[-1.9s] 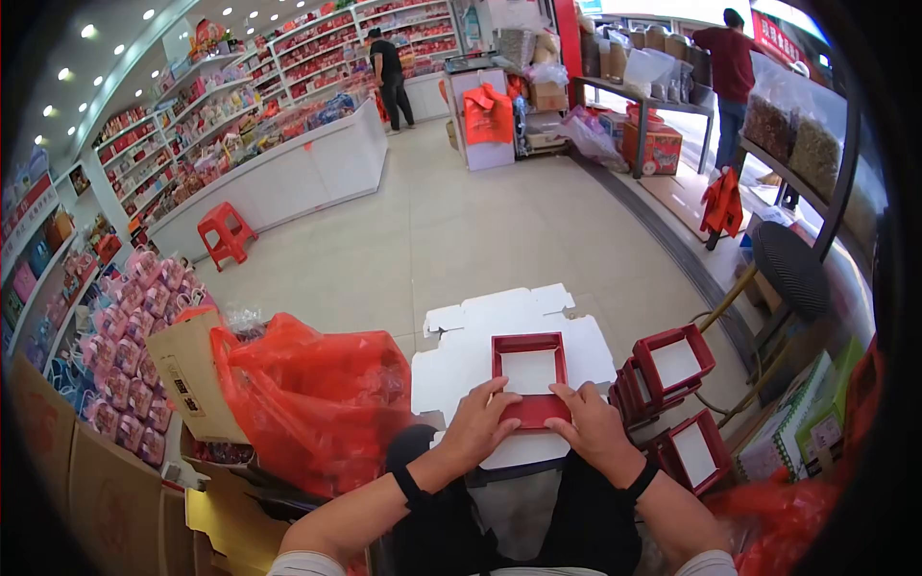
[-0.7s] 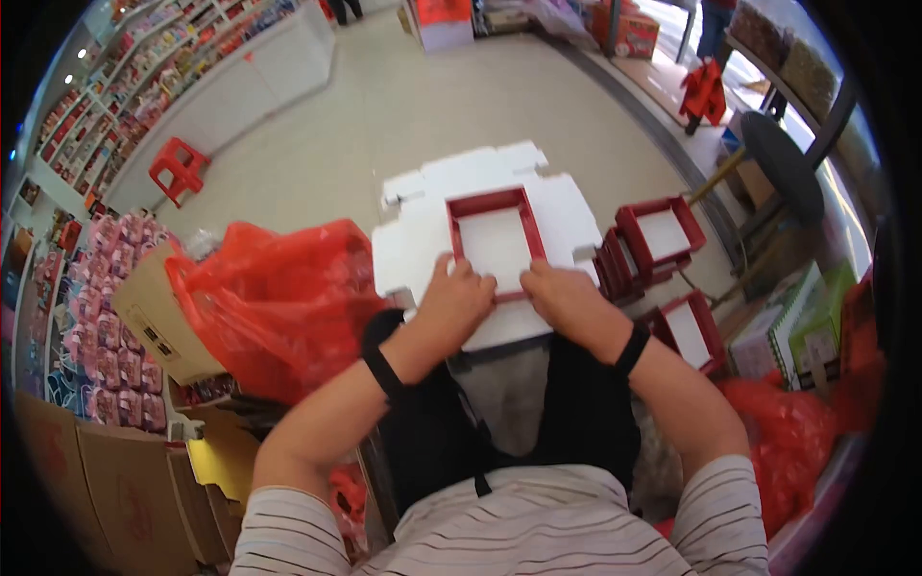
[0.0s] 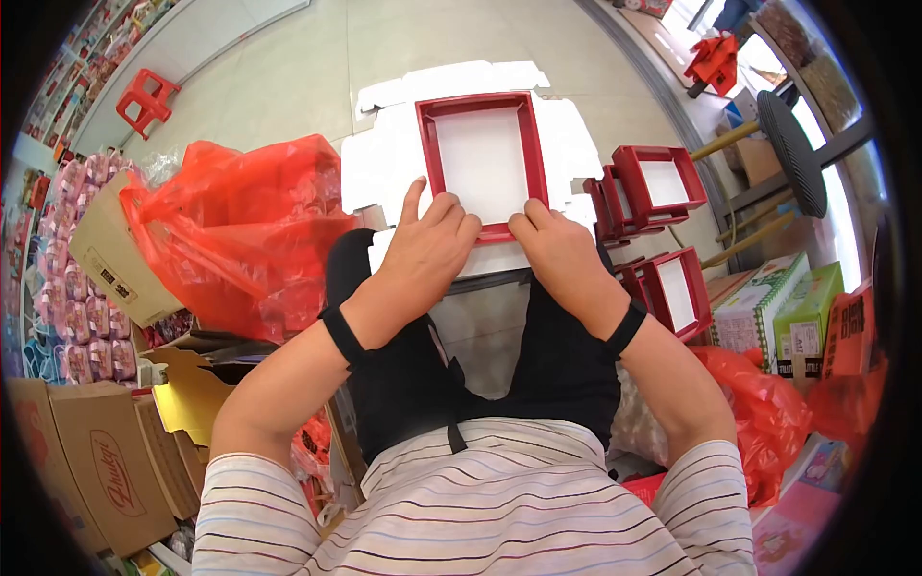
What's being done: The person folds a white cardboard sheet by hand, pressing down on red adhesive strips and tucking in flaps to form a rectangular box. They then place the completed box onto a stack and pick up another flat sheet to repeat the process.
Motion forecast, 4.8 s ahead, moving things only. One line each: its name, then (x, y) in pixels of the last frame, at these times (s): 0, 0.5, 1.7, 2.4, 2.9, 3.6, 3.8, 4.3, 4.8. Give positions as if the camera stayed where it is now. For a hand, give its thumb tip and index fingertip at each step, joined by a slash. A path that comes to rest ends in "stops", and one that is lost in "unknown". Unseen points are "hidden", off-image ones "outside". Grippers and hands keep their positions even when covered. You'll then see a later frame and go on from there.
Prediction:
red cardboard box with white inside: (481, 166) (481, 169) (474, 170) (638, 137) (680, 165) stops
white cardboard sheet with red back: (403, 156) (403, 156) (403, 156) (403, 156) (403, 156) (403, 156) (498, 165) (487, 160) (487, 163)
left hand: (459, 235)/(461, 231) (458, 233)/(459, 228) (486, 249)/(464, 228) (444, 249)/(444, 218) (418, 264)/(415, 237) (442, 284)/(442, 214) stops
right hand: (533, 244)/(523, 231) (528, 229)/(519, 221) (518, 234)/(516, 228) (673, 197)/(663, 190) (709, 205)/(700, 197) (685, 209)/(678, 184) (562, 216)/(565, 187) (503, 199)/(509, 170) (504, 199)/(508, 170)

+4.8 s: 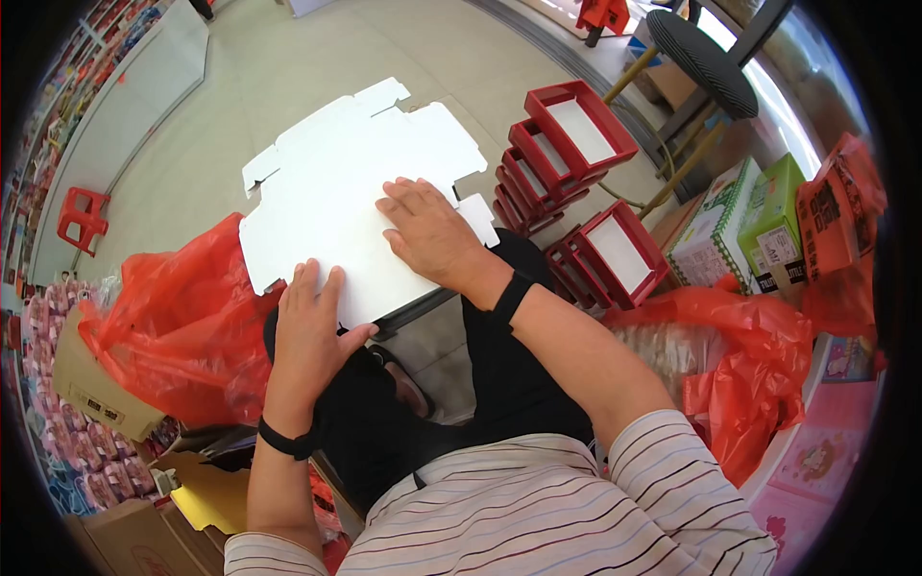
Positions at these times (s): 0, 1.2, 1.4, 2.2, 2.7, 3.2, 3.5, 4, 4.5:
white cardboard sheet with red back: (363, 203) (366, 202) (365, 203) (347, 192) (348, 191) (348, 189) (348, 188) (345, 177) (343, 179)
left hand: (361, 330)/(335, 271) (356, 327)/(333, 275) (357, 325)/(333, 275) (321, 257)/(303, 269) (320, 245)/(313, 253) (325, 251)/(314, 255) (327, 251)/(313, 255) (317, 232)/(305, 242) (315, 234)/(302, 244)
right hand: (389, 233)/(382, 203) (400, 309)/(398, 241) (404, 309)/(399, 242) (405, 212)/(414, 201) (401, 207)/(410, 200) (402, 211)/(414, 201) (400, 210)/(419, 201) (391, 204)/(419, 196) (389, 205)/(418, 198)

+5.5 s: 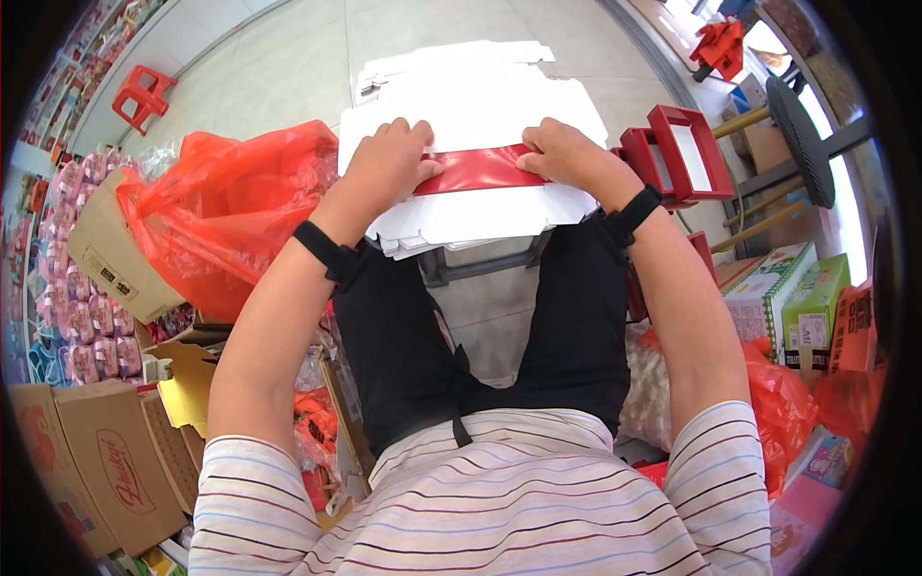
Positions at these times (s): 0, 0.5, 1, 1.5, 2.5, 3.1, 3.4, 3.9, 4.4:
white cardboard sheet with red back: (470, 120) (472, 115) (471, 102) (471, 98) (480, 97) (521, 132) (501, 136) (491, 136) (482, 130)
left hand: (435, 165)/(421, 150) (447, 190)/(443, 162) (447, 140)/(431, 148) (450, 141)/(462, 122) (488, 147)/(484, 129) (427, 124)/(439, 122) (406, 146)/(431, 138) (436, 229)/(435, 202) (433, 225)/(428, 208)
right hand: (520, 162)/(540, 157) (516, 185)/(520, 162) (520, 140)/(520, 137) (507, 151)/(500, 136) (558, 171)/(554, 137) (596, 189)/(585, 169) (545, 209)/(531, 198) (543, 210)/(532, 195) (539, 203)/(533, 191)

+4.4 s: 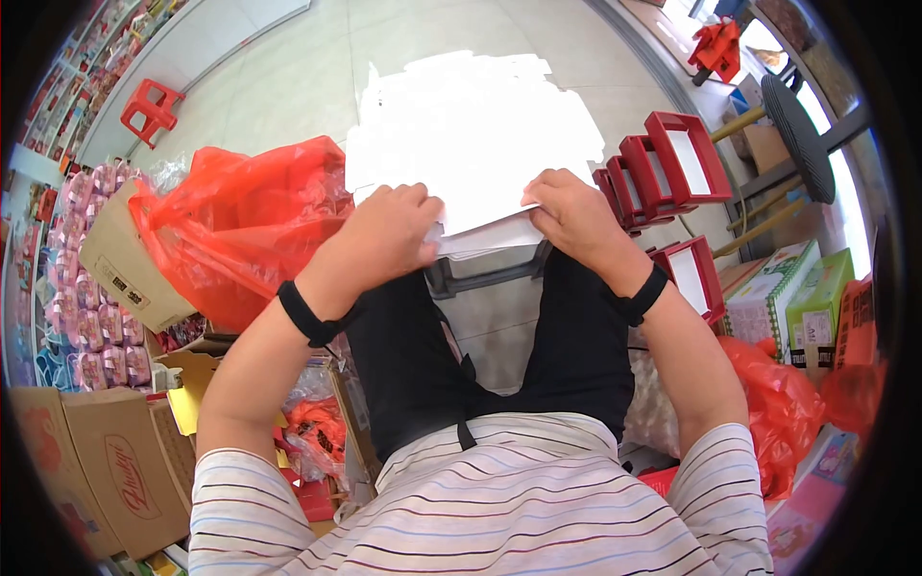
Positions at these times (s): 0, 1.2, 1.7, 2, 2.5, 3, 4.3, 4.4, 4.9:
white cardboard sheet with red back: (481, 144) (474, 133) (474, 132) (474, 131) (472, 129) (468, 117) (477, 115) stops
left hand: (436, 236)/(431, 220) (459, 185)/(430, 190) (456, 189)/(434, 173) (451, 189)/(439, 163) (458, 208)/(454, 184) (446, 184)/(446, 171) (481, 204)/(481, 170) (486, 202)/(487, 170) (464, 169)/(466, 138)
right hand: (537, 213)/(532, 202) (516, 179)/(531, 180) (514, 181)/(531, 176) (515, 177)/(528, 174) (512, 196)/(519, 171) (517, 170)/(522, 164) (501, 201)/(499, 168) (507, 199)/(502, 168) (573, 177)/(558, 150)

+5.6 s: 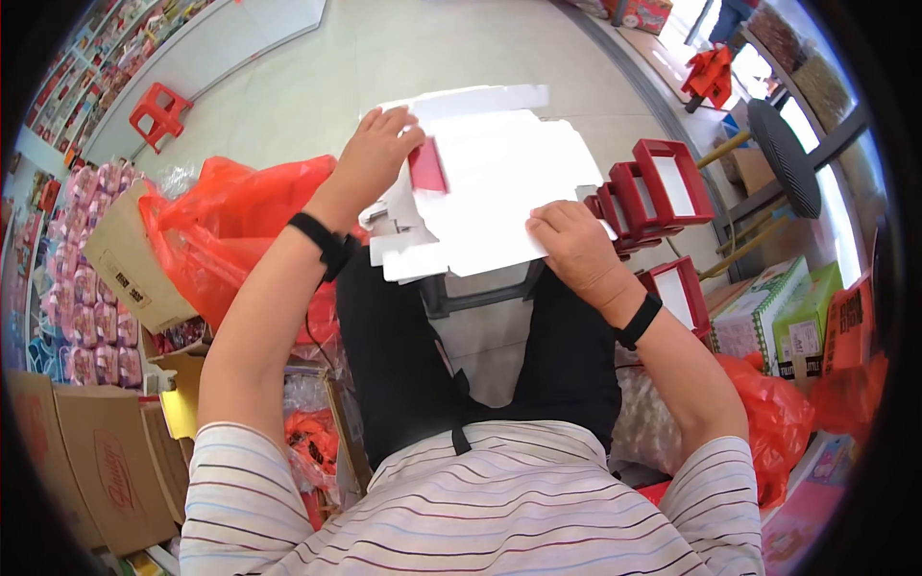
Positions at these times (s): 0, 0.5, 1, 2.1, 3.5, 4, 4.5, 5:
white cardboard sheet with red back: (496, 181) (472, 177) (474, 158) (476, 155) stops
left hand: (399, 143)/(418, 139) (386, 210)/(387, 205) (447, 228)/(444, 208) (450, 196)/(432, 206) (452, 197)/(432, 203) (453, 198)/(433, 201) (450, 199)/(435, 191) (455, 225)/(454, 196)
right hand: (547, 240)/(536, 228) (528, 248)/(521, 232) (526, 216)/(525, 210) (512, 190)/(524, 193) (517, 197)/(525, 198) (516, 200)/(528, 198) (517, 206)/(531, 193) (508, 226)/(515, 202)

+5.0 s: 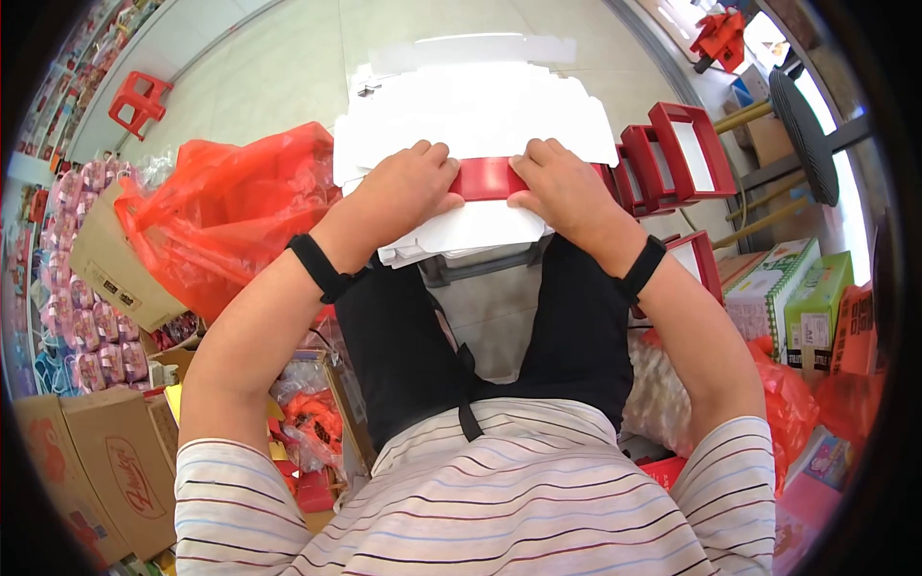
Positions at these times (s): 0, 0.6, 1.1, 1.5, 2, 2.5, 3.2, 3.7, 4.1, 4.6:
white cardboard sheet with red back: (475, 115) (477, 115) (475, 110) (473, 102) (477, 103) (483, 100) (503, 127) (483, 124) (463, 134) (462, 117)
left hand: (452, 201)/(450, 168) (441, 201)/(440, 183) (438, 187)/(444, 168) (447, 149)/(434, 140) (474, 192)/(479, 157) (442, 180)/(433, 146) (420, 147)/(434, 143) (477, 217)/(464, 200) (420, 232)/(424, 210) (447, 184)/(428, 192)
right hand: (514, 201)/(521, 174) (538, 195)/(524, 175) (537, 184)/(523, 171) (524, 138)/(517, 134) (501, 194)/(492, 156) (547, 187)/(548, 154) (594, 196)/(585, 173) (544, 230)/(534, 212) (534, 223)/(527, 210) (507, 166)/(525, 165)

